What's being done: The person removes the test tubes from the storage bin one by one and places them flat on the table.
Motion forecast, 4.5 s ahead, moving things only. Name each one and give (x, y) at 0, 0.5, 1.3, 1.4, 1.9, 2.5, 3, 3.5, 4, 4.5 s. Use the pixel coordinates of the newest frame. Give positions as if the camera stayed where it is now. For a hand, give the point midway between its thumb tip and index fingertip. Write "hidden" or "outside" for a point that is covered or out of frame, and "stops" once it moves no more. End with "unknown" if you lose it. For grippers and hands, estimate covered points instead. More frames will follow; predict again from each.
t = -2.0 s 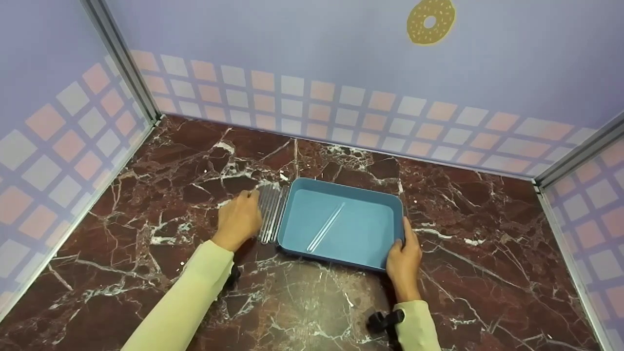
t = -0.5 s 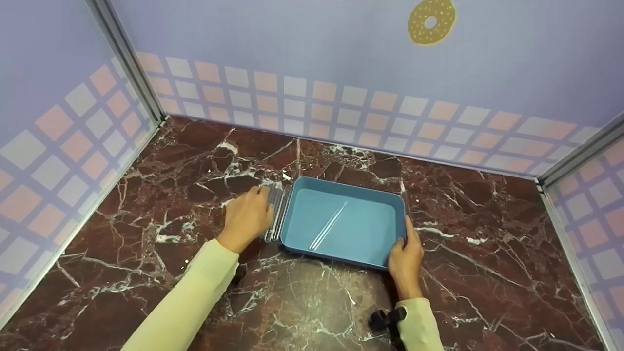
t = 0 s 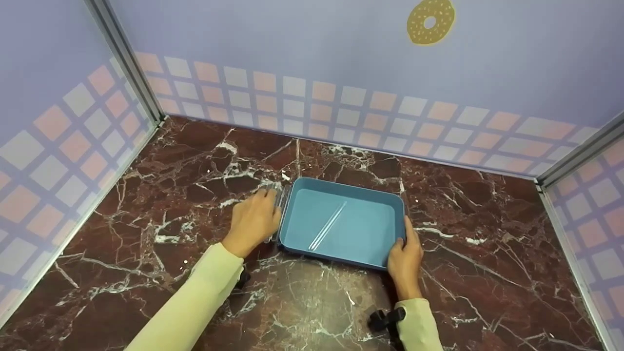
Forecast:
left hand: (272, 197) (279, 200) (289, 204) (290, 204) (297, 205) (306, 213) (309, 217) (312, 221) (315, 226) (317, 229)

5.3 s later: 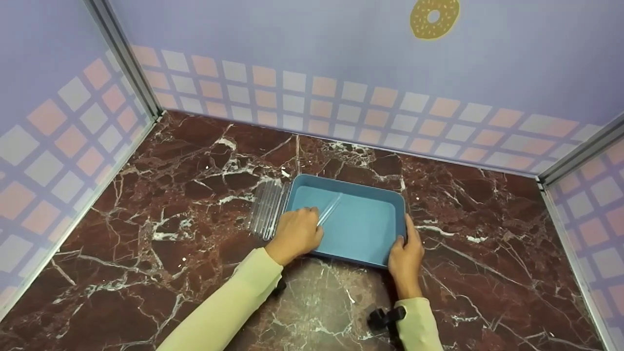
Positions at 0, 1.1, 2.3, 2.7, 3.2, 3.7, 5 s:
clear test tubes: (325, 214) (313, 201) (294, 199) (286, 200) (275, 199) (263, 201) (249, 202)
left hand: (312, 220) (314, 199) (294, 200) (284, 198) (274, 196) (263, 195) (247, 199)

